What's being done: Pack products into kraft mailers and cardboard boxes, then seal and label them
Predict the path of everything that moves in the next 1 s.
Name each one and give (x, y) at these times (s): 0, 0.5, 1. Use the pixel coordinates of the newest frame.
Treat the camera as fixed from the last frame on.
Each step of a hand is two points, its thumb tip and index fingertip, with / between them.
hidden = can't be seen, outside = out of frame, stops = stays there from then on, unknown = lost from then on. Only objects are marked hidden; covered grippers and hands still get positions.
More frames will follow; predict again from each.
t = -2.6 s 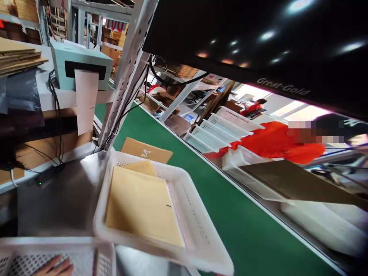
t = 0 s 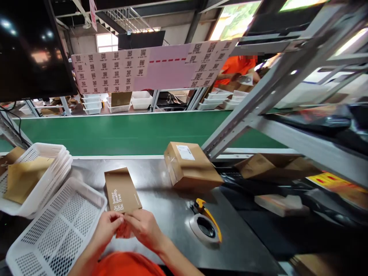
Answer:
white shipping label: (122, 226) (126, 228) (120, 192)
left hand: (127, 217)/(126, 222) (130, 216)/(126, 223) (91, 220)/(91, 225)
right hand: (125, 218)/(123, 220) (128, 220)/(126, 223) (129, 182)/(129, 184)

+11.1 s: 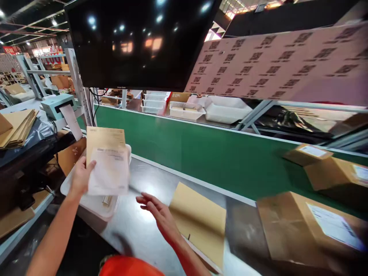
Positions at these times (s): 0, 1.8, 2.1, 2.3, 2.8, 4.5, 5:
small flat kraft envelope: (106, 153) (149, 203) stops
flat white product packet: (109, 171) (149, 226) (147, 226) (148, 231) hidden (139, 256) hidden
printed instruction leaflet: hidden hidden hidden hidden (110, 147) (161, 258) (164, 260)
yellow envelope with beauty logo: hidden (91, 166) (91, 166) (91, 166) (101, 157) (87, 181) (87, 181)
right hand: (149, 200)/(141, 195) (155, 230)/(154, 207) (157, 228)/(156, 212) (161, 228)/(160, 222) unknown

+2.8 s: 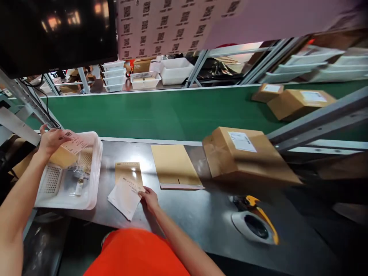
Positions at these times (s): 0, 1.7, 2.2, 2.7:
printed instruction leaflet: (74, 143) (142, 218) (144, 218) (140, 218)
yellow envelope with beauty logo: (62, 157) (60, 185) stops
left hand: (69, 136)/(61, 137) (146, 189)/(144, 190) (140, 198)/(141, 190) (127, 187)/(122, 182)

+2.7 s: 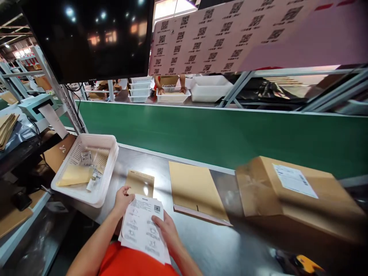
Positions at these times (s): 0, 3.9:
yellow envelope with beauty logo: (76, 175) (142, 170)
left hand: (136, 194)/(131, 188) (134, 189)/(140, 185)
right hand: (151, 215)/(150, 208) (188, 243)/(199, 228)

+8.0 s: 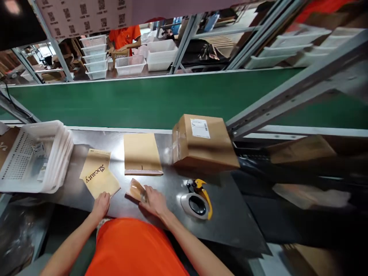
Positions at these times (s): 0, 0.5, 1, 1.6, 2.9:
flat white product packet: (137, 192) (118, 213) (121, 208) (124, 197) (129, 212)
yellow envelope with beauty logo: (102, 182) (112, 176) (111, 180) (110, 181) (121, 190)
left hand: (108, 198)/(110, 199) (111, 189)/(113, 191) (109, 190)/(110, 192) (116, 188)/(120, 187) unknown
right hand: (141, 204)/(142, 189) (129, 217)/(117, 200) (130, 223)/(123, 200) (129, 208)/(130, 199) (139, 215)/(136, 202)

